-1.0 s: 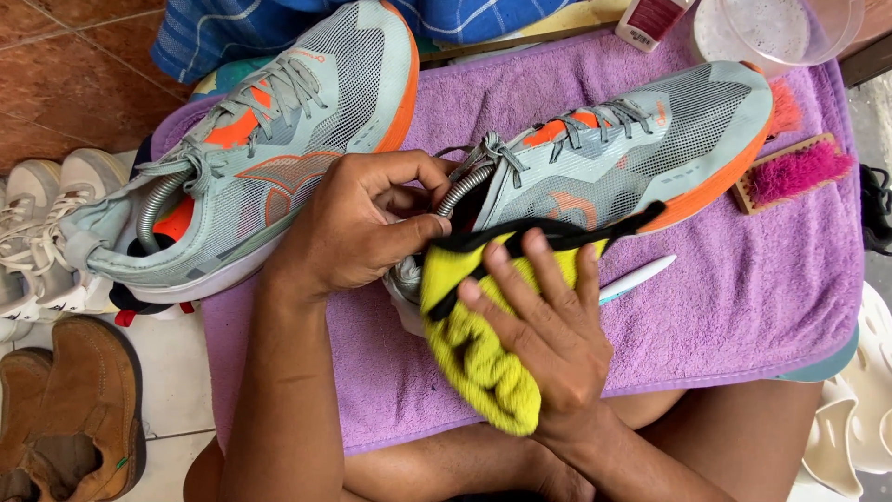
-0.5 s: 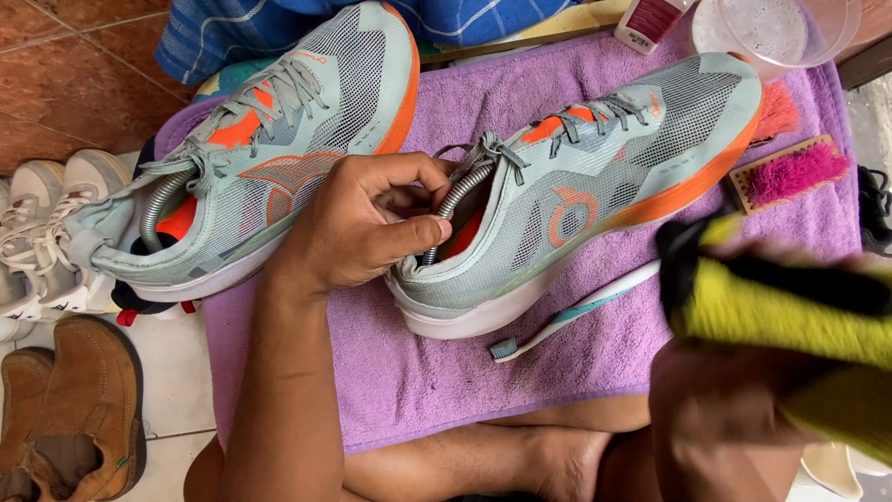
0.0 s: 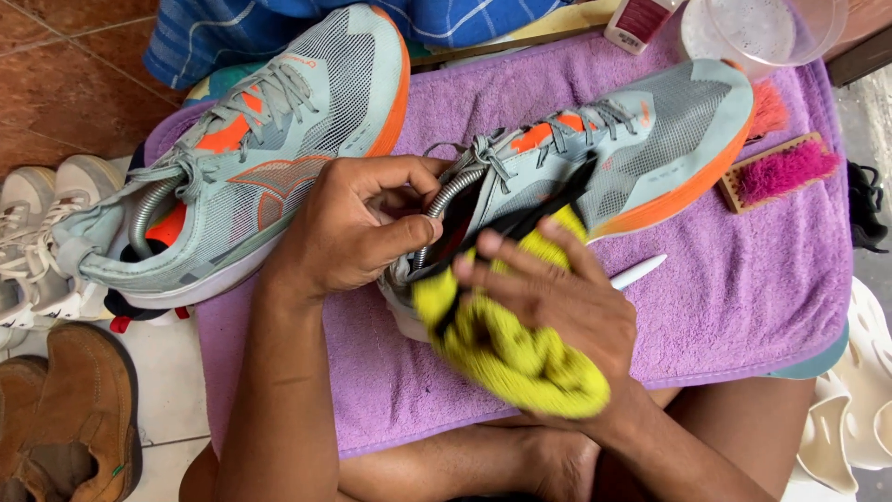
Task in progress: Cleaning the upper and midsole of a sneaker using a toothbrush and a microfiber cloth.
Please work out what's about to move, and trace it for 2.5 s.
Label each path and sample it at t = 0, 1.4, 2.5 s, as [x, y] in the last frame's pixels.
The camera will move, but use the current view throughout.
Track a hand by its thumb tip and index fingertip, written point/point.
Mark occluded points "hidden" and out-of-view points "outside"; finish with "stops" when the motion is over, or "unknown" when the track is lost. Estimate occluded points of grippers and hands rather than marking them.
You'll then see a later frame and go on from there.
gray and orange sneaker: [574, 179] [561, 193] [557, 181]
yellow microfiber cloth: [505, 321] [750, 336] [781, 301]
white and teal toothbrush: [627, 278] [627, 278] [646, 289]
left hand: [432, 237]/[435, 224] [425, 234]/[433, 220] [419, 219]/[430, 217]
right hand: [469, 338]/[471, 313] [752, 314]/[736, 284] [651, 302]/[635, 280]

